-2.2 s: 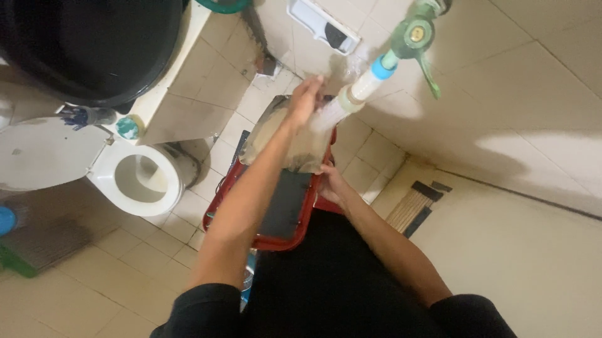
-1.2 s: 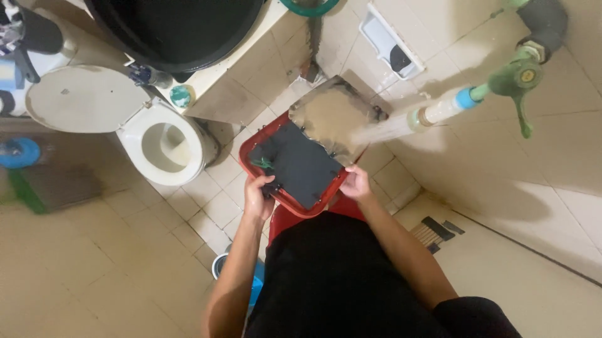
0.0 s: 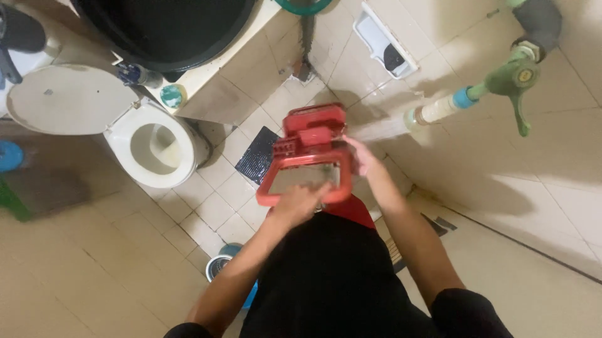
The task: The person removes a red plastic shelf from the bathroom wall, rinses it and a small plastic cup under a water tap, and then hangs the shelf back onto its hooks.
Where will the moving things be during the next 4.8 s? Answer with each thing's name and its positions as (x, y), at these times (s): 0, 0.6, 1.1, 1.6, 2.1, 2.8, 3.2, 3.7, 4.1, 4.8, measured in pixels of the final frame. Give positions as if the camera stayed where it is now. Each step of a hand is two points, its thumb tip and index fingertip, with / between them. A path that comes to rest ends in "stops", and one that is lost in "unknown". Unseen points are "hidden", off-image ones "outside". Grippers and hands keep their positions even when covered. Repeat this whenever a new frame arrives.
red plastic shelf with mirror: (308, 155) (309, 160) (297, 148) (267, 185) (280, 182) (267, 181) (260, 170) (248, 163) (250, 177) (264, 183)
small blue and white tube: hidden hidden hidden (347, 151) (357, 159) (340, 148) (337, 120) (319, 104) hidden hidden
left hand: (317, 199)/(329, 191) (310, 217)/(307, 180) (236, 209)/(230, 212) (170, 251)/(163, 229) (187, 225)/(186, 208) (177, 236)/(172, 216) (171, 265)/(166, 259) (167, 273)/(165, 270) (178, 277)/(173, 275) (186, 271)/(177, 256)
right hand: (345, 135)/(343, 145) (326, 178)/(326, 178) (308, 183)/(313, 181) (367, 149)/(351, 146) (375, 163)/(364, 160) (366, 145)/(351, 149) (357, 131)/(360, 132) (323, 129)/(321, 109) (318, 122)/(317, 101) (347, 131)/(345, 125)

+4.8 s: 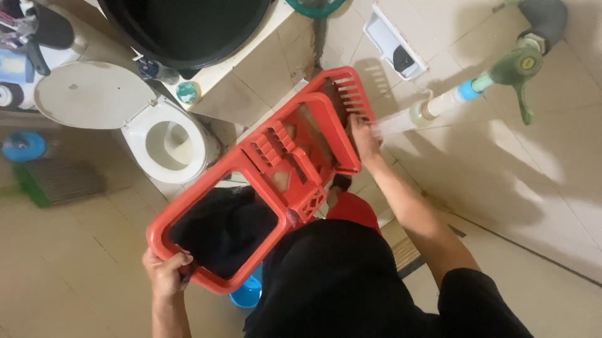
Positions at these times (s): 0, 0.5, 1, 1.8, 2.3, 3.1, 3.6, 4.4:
red plastic shelf with mirror: (268, 176) (244, 174) (225, 182) (243, 174) stops
small blue and white tube: hidden (361, 122) (323, 133) (335, 127) (342, 127) (372, 127) (382, 131) (312, 151)
left hand: (189, 257)/(181, 242) (190, 249)/(171, 261) (189, 249)/(170, 260) (206, 236)/(189, 244) (208, 235)/(191, 242) (208, 234)/(200, 229) (209, 234)/(201, 225) (218, 225)/(203, 216)
right hand: (352, 129)/(351, 123) (380, 124)/(379, 116) (327, 142)/(336, 118) (338, 132)/(346, 112) (345, 128)/(351, 117) (377, 123)/(388, 123) (377, 126)/(385, 128) (310, 163)/(314, 159)

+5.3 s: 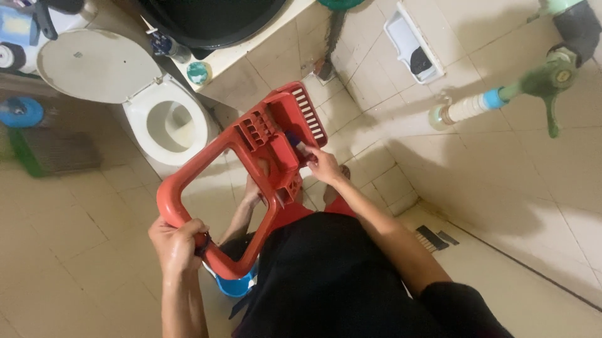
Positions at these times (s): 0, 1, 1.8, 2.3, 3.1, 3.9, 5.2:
red plastic shelf with mirror: (256, 167) (269, 164) (297, 170) (284, 163) (281, 175) (285, 175) (299, 182)
small blue and white tube: (298, 145) (316, 147) (358, 166) (325, 152) (338, 158) (348, 157) hidden
left hand: (205, 230)/(192, 222) (207, 220)/(191, 216) (213, 205)/(206, 186) (223, 215)/(219, 204) (202, 233)/(179, 235) (199, 212)/(193, 191) (241, 246)/(239, 250)
right hand: (308, 165)/(305, 149) (373, 128)/(366, 132) (377, 159)/(384, 147) (366, 123)/(371, 117) (364, 129)/(354, 132) (373, 142)/(379, 143) (366, 132)/(364, 128)

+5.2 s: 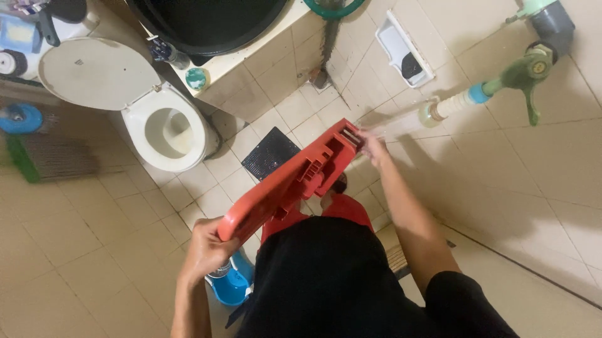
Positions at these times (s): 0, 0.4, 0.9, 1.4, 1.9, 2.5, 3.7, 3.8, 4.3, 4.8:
red plastic shelf with mirror: (293, 180) (305, 181) (321, 167) (355, 154) (387, 164) (373, 156) (350, 139) (350, 139) (353, 133) (363, 136)
left hand: (235, 241)/(233, 244) (241, 240)/(240, 243) (301, 195)/(305, 194) (373, 159)/(376, 156) (387, 144)/(384, 129) (370, 118)/(369, 116) (321, 101)/(318, 93) (318, 103)/(321, 91) (320, 83)/(330, 57) (359, 80)/(356, 67)
right hand: (359, 132)/(357, 128) (364, 136)/(361, 137) (372, 135)/(374, 130) (375, 161)/(388, 163) (403, 162)/(410, 155) (391, 157)/(396, 154) (353, 128)/(364, 115) (352, 128)/(363, 115) (361, 126)/(372, 117) (374, 139)/(383, 132)

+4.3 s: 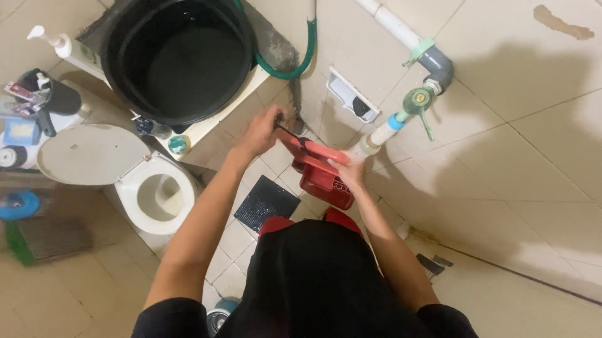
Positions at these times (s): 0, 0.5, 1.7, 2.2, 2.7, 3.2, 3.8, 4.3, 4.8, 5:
red plastic shelf with mirror: (320, 169) (330, 171) (353, 199) (324, 183) (294, 178) (247, 195) (200, 220) (202, 236) (171, 293) (149, 330)
left hand: (280, 132)/(283, 110) (311, 125)/(307, 115) (340, 168)/(334, 144) (314, 162)/(309, 146) (278, 165)/(271, 152) (206, 173)/(196, 170) (126, 188)/(102, 198) (117, 219)/(92, 228) (119, 263)/(85, 276) (88, 300)/(57, 310)
right hand: (328, 162)/(337, 153) (343, 171)/(350, 164) (363, 201)/(372, 194) (335, 182)/(340, 168) (342, 149)/(341, 147) (445, 120)/(437, 73) (401, 122)/(416, 84) (389, 112)/(415, 87) (249, 207)/(245, 198) (124, 293)/(105, 283)

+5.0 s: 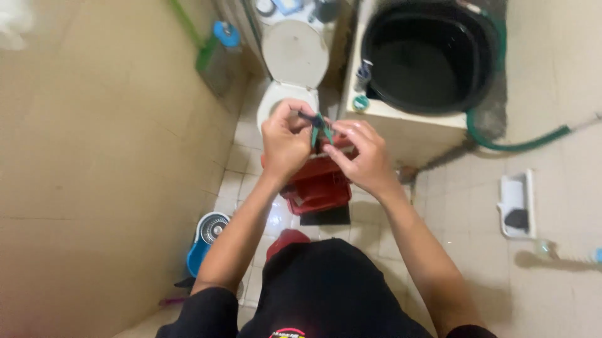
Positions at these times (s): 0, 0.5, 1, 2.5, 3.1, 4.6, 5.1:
red plastic shelf with mirror: (315, 180) (227, 172) (165, 157) outside outside outside outside
left hand: (313, 126)/(313, 113) (213, 127)/(212, 115) (135, 124)/(127, 99) outside outside unknown
right hand: (326, 146)/(333, 129) (232, 130)/(230, 127) (159, 119)/(151, 118) outside outside outside outside

